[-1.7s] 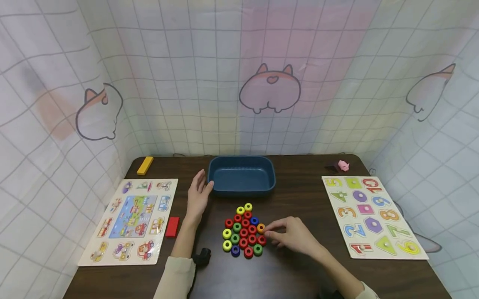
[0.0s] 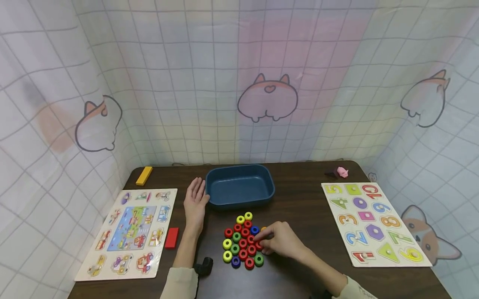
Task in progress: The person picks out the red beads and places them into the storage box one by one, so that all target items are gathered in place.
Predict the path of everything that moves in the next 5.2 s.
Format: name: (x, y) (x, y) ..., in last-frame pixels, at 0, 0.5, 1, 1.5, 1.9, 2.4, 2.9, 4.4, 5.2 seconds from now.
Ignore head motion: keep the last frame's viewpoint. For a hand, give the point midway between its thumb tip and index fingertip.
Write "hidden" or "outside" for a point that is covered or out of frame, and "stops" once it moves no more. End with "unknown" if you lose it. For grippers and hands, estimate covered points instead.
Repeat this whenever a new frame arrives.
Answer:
red ring bead: (259, 245) (247, 201) (225, 179) (220, 185) stops
red ring bead: (251, 239) (251, 239) (251, 239) (251, 239) (251, 239) (251, 239) (252, 242) (228, 184) (227, 184)
right hand: (256, 238) (245, 194) (225, 173) (220, 180) (222, 174) (243, 218) (250, 237) (229, 182) (248, 246)

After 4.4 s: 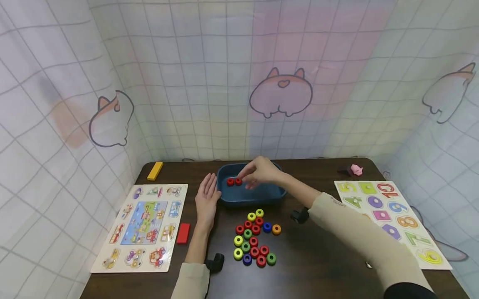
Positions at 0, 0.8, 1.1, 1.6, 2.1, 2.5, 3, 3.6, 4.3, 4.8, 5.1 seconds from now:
red ring bead: (264, 250) (264, 251) (263, 243) (252, 181) (246, 180) stops
red ring bead: (261, 261) (261, 261) (261, 261) (261, 261) (261, 261) (261, 261) (261, 261) (261, 263) (255, 176) stops
right hand: (241, 179) (260, 244) (259, 234) (251, 177) (245, 176) (247, 177) (257, 238) (257, 252) (253, 171) (252, 172) (252, 177)

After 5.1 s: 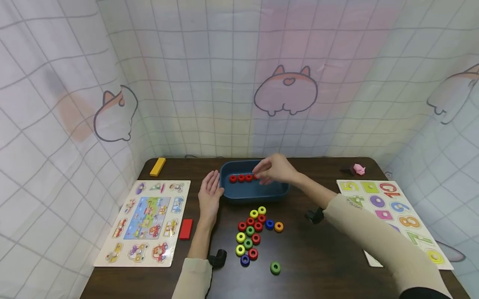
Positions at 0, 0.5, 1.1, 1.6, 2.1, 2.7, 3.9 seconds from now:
red ring bead: (253, 253) (253, 253) (254, 259) (254, 256) (261, 176) stops
right hand: (255, 175) (251, 242) (251, 252) (250, 245) (259, 171) (257, 172) (253, 237)

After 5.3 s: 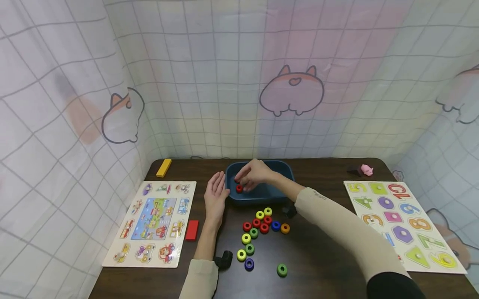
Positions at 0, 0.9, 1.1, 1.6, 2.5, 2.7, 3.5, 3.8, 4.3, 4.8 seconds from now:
red ring bead: hidden (264, 232) (254, 203) (244, 187) (248, 188) stops
red ring bead: (256, 223) (256, 223) (256, 223) (256, 223) (256, 223) (256, 225) (255, 184) stops
right hand: (238, 180) (261, 222) (253, 198) (243, 182) (253, 208) (254, 219) (253, 180) (252, 181) (244, 219) (245, 216)

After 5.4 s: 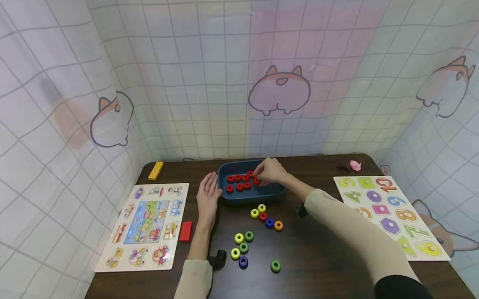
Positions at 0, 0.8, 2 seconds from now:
red ring bead: (263, 217) (263, 217) (263, 180)
right hand: (255, 176) (251, 190) (259, 176)

